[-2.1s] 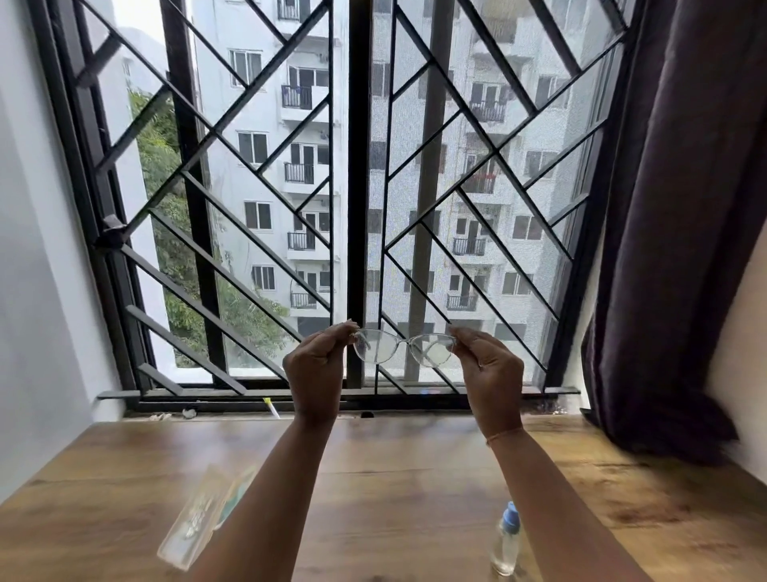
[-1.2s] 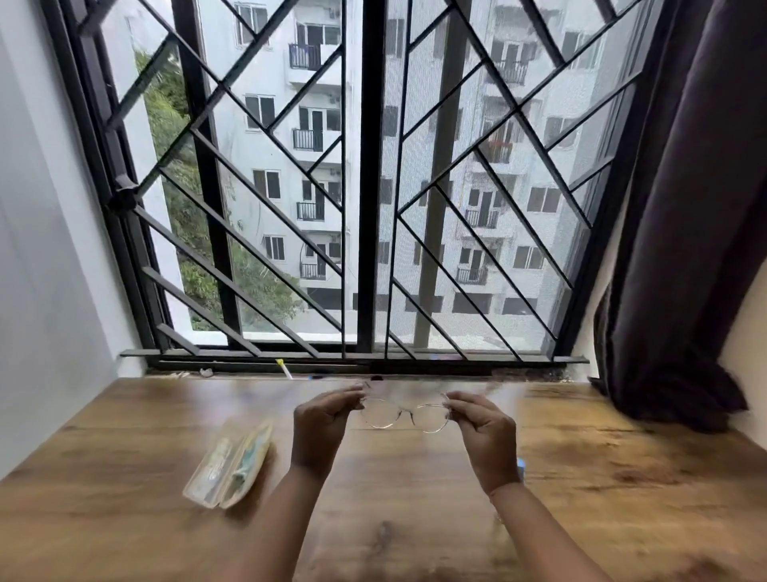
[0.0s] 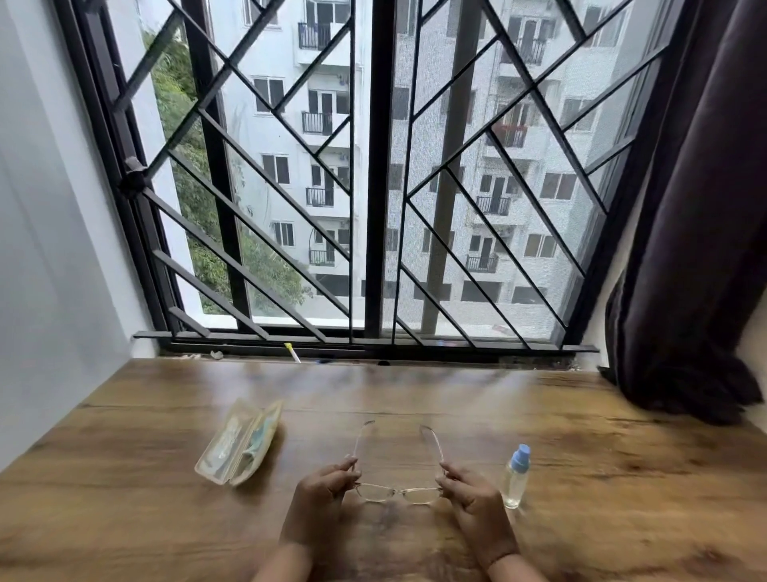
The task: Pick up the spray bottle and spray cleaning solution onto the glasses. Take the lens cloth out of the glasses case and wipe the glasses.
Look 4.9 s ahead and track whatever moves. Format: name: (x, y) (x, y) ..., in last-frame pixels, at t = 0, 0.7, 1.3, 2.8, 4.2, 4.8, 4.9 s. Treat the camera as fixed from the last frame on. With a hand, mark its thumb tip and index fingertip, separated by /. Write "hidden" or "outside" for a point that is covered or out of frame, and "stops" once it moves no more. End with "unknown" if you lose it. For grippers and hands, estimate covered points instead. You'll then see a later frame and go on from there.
pale green lens cloth: (255, 439) (255, 439) (255, 439) (333, 370) (451, 368) (439, 363) (431, 371)
left hand: (354, 481)/(356, 462) (285, 442)/(203, 449) (268, 453)/(176, 461) (288, 477)/(209, 458) (422, 329)/(423, 336) (432, 319)/(429, 325) (433, 320)/(430, 324)
right hand: (445, 489)/(438, 472) (403, 424)/(383, 405) (275, 417)/(266, 406) (357, 364)/(352, 362) (475, 366)/(472, 366) (436, 375)/(447, 344) (446, 360)/(448, 342)

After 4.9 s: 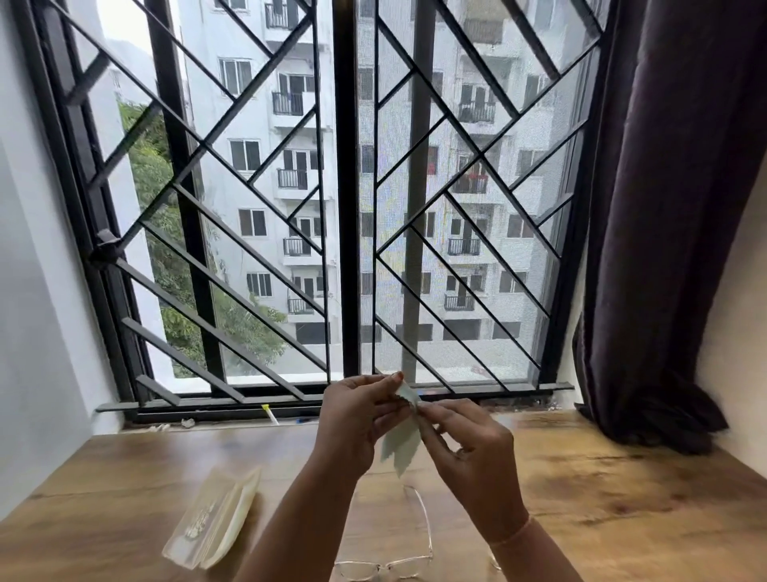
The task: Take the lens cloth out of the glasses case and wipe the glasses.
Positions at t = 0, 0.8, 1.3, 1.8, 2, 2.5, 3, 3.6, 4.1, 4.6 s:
clear-framed eyeglasses: (383, 562) (383, 562) (383, 562) (383, 562) (383, 562) (383, 562) (383, 562) (383, 562) (383, 562) (381, 535)
pale green lens cloth: (403, 432) (398, 452) (427, 457) (408, 447) (407, 454) (425, 402) (438, 444) (465, 417) (484, 410) (494, 416)
left hand: (403, 378)/(401, 382) (411, 392)/(400, 364) (424, 403)/(428, 405) (414, 390)/(428, 394) (408, 388)/(412, 396) (405, 302)/(414, 318) (455, 334)/(454, 331) (356, 433)/(364, 413) (324, 554)/(342, 546) (341, 517)/(344, 534)
right hand: (418, 418)/(419, 400) (411, 415)/(410, 392) (424, 402)/(424, 381) (426, 402)/(428, 381) (434, 405)/(433, 380) (506, 370)/(477, 337) (424, 424)/(432, 435) (496, 401)/(461, 369) (505, 391)/(468, 360) (503, 420)/(475, 385)

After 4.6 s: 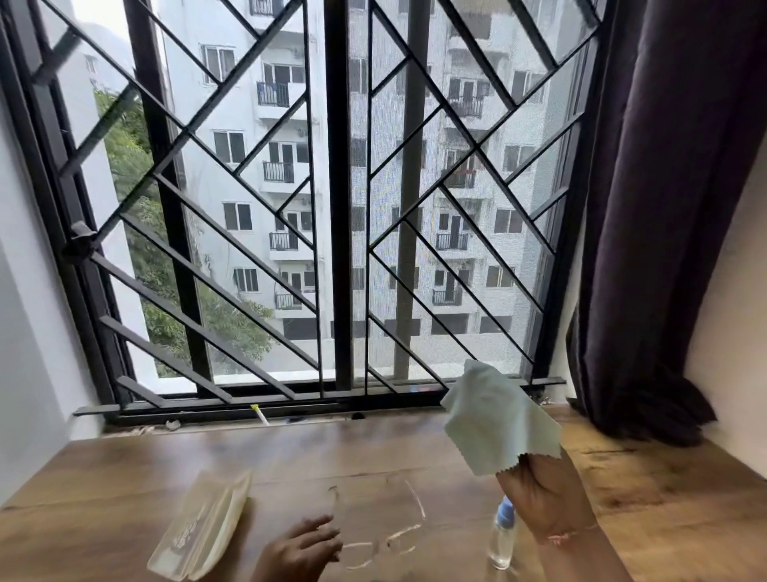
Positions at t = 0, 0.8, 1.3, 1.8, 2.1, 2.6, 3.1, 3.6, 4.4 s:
clear-framed eyeglasses: (380, 540) (400, 273) (416, 267) (413, 257) (415, 265) (411, 261) (408, 275) (405, 305) (440, 288)
pale green lens cloth: (496, 416) (468, 364) (437, 292) (439, 281) (431, 288) (437, 283) (430, 286) (429, 324) (429, 310)
left hand: (337, 522)/(340, 539) (338, 262)/(339, 255) (354, 254)/(356, 243) (343, 247)/(345, 238) (351, 252)/(353, 243) (346, 252)/(345, 243) (346, 263)/(346, 252) (346, 288)/(346, 277) (360, 290)/(362, 275)
right hand: (505, 420)/(476, 383) (503, 367)/(463, 336) (437, 296)/(444, 266) (445, 268)/(451, 252) (429, 291)/(438, 260) (452, 274)/(465, 260) (449, 270)/(457, 269) (423, 335)/(427, 294) (438, 312)/(443, 307)

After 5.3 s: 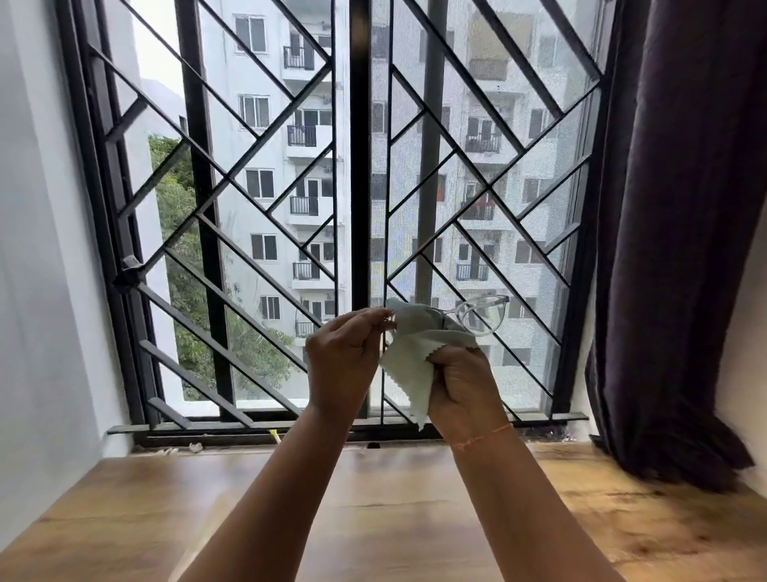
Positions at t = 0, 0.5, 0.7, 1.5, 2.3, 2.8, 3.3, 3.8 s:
clear-framed eyeglasses: (449, 316) (460, 307) (456, 313) (458, 314) (461, 312) (438, 313) (398, 312) (403, 324)
pale green lens cloth: (419, 348) (422, 332) (414, 339) (414, 342) (415, 339) (421, 358) (500, 337) (494, 348)
left hand: (382, 315)/(384, 307) (388, 314)/(395, 310) (383, 317)/(389, 306) (385, 320)/(394, 310) (380, 321)/(391, 314) (369, 311)/(371, 302) (335, 305)/(332, 292) (340, 306)/(344, 292)
right hand: (413, 355)/(419, 322) (414, 334)/(415, 306) (403, 345)/(407, 303) (406, 342)/(414, 311) (410, 337)/(423, 313) (417, 370)/(429, 336) (476, 324)/(477, 309) (469, 328)/(477, 310)

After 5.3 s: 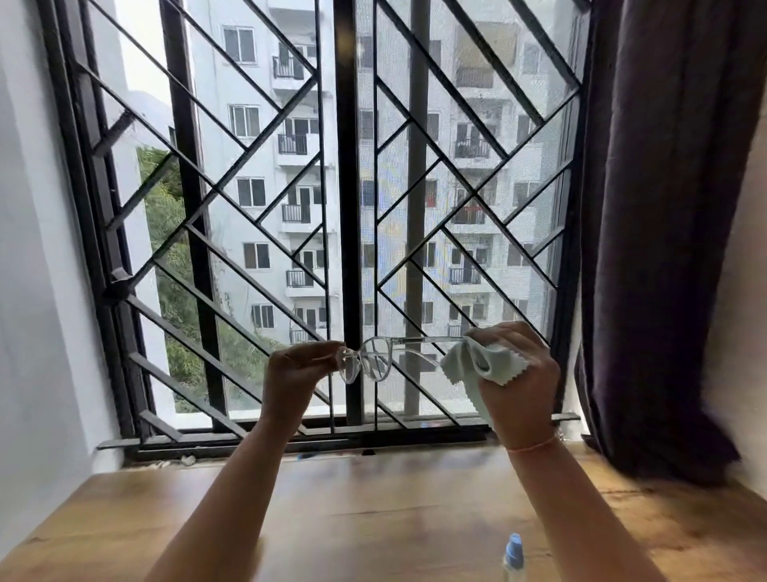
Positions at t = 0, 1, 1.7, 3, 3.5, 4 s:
clear-framed eyeglasses: (381, 358) (405, 367) (390, 323) (387, 353) (383, 351) (379, 352)
pale green lens cloth: (482, 366) (471, 381) (471, 380) (467, 368) (467, 365) (468, 356)
left hand: (339, 365)/(344, 345) (393, 374)/(395, 363) (353, 307)/(351, 305) (327, 344)/(323, 332) (328, 337)/(316, 319) (323, 333)/(319, 315)
right hand: (467, 339)/(463, 339) (460, 349)/(459, 357) (471, 341)/(474, 331) (442, 356)/(452, 341) (442, 353)/(449, 333) (458, 344)/(469, 322)

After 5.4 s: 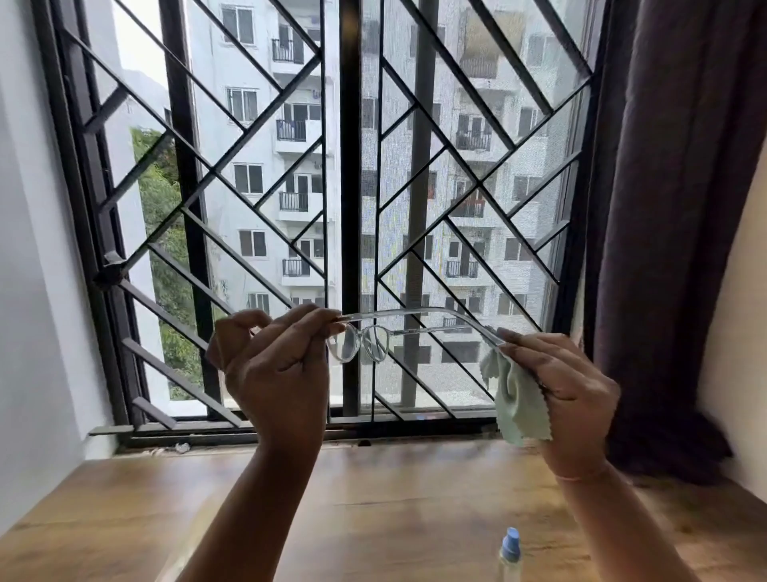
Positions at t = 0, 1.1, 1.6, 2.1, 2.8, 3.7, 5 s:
pale green lens cloth: (515, 394) (518, 377) (498, 331) (412, 340) (456, 377) (462, 409) (394, 391)
left hand: (332, 307)/(321, 298) (337, 331)/(339, 327) (360, 340)/(367, 334) (357, 337)/(363, 332) (336, 335)/(344, 330) (330, 335)/(342, 335) (355, 336)/(361, 334)
right hand: (501, 353)/(504, 341) (511, 378)/(508, 348) (469, 307)/(476, 288) (407, 318)/(404, 328) (454, 341)/(455, 353) (459, 379)/(454, 363) (375, 361)/(376, 344)

